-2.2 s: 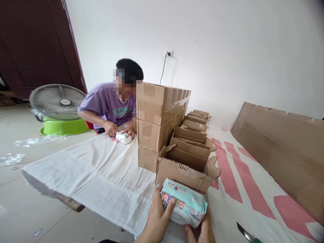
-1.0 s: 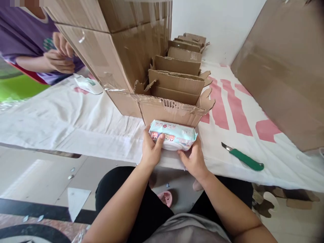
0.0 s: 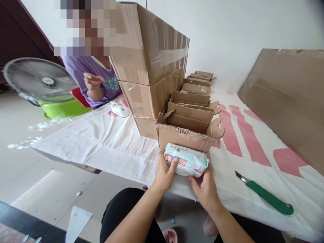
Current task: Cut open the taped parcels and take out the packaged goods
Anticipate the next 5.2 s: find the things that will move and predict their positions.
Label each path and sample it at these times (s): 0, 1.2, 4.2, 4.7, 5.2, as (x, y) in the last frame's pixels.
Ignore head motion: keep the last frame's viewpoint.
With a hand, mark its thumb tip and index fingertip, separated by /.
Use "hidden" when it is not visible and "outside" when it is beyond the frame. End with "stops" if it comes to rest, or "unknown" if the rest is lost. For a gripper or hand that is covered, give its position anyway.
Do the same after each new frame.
teal pack of wet wipes: (186, 161) (185, 162) hidden hidden (174, 139)
open cardboard box with torn flaps: (188, 130) (188, 130) hidden hidden (197, 130)
right hand: (192, 174)/(201, 157) (192, 175)/(202, 160) (197, 95)/(195, 96) (196, 101)/(194, 97) (193, 115)/(187, 102)

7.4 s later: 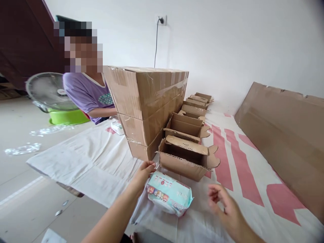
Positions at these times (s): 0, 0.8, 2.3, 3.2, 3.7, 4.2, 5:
teal pack of wet wipes: (169, 193) (174, 192) (180, 186) (178, 184) (178, 183) (177, 184) (172, 176)
left hand: (159, 165)/(156, 165) (165, 166)/(163, 168) (169, 171)/(164, 167) (168, 170)/(164, 167) unknown
right hand: (209, 199)/(207, 188) (183, 208)/(187, 191) (189, 201)/(196, 187) (186, 204)/(193, 187) (194, 196)/(199, 181) (189, 197)/(194, 186) (174, 193)/(174, 180)

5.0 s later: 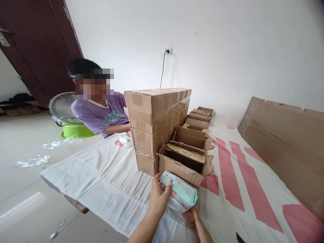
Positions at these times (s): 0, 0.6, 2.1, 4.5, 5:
small taped cardboard parcel: hidden hidden hidden (119, 178) (113, 234)
right hand: (181, 211)/(180, 196) (175, 204)/(170, 204) (176, 211)/(174, 200) (110, 221)/(140, 166) outside/(146, 218)

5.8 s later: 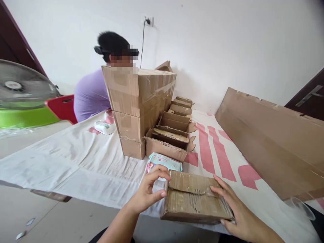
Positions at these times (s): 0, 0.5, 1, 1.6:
green utility knife: (218, 192) (227, 193) (237, 194) (216, 195)
left hand: (165, 193)/(169, 181) (174, 187)/(175, 175) (171, 183)/(174, 169) (173, 184)/(178, 175)
right hand: (228, 218)/(211, 188) (229, 201)/(226, 191) (237, 198)/(235, 188) (231, 206)/(217, 189)

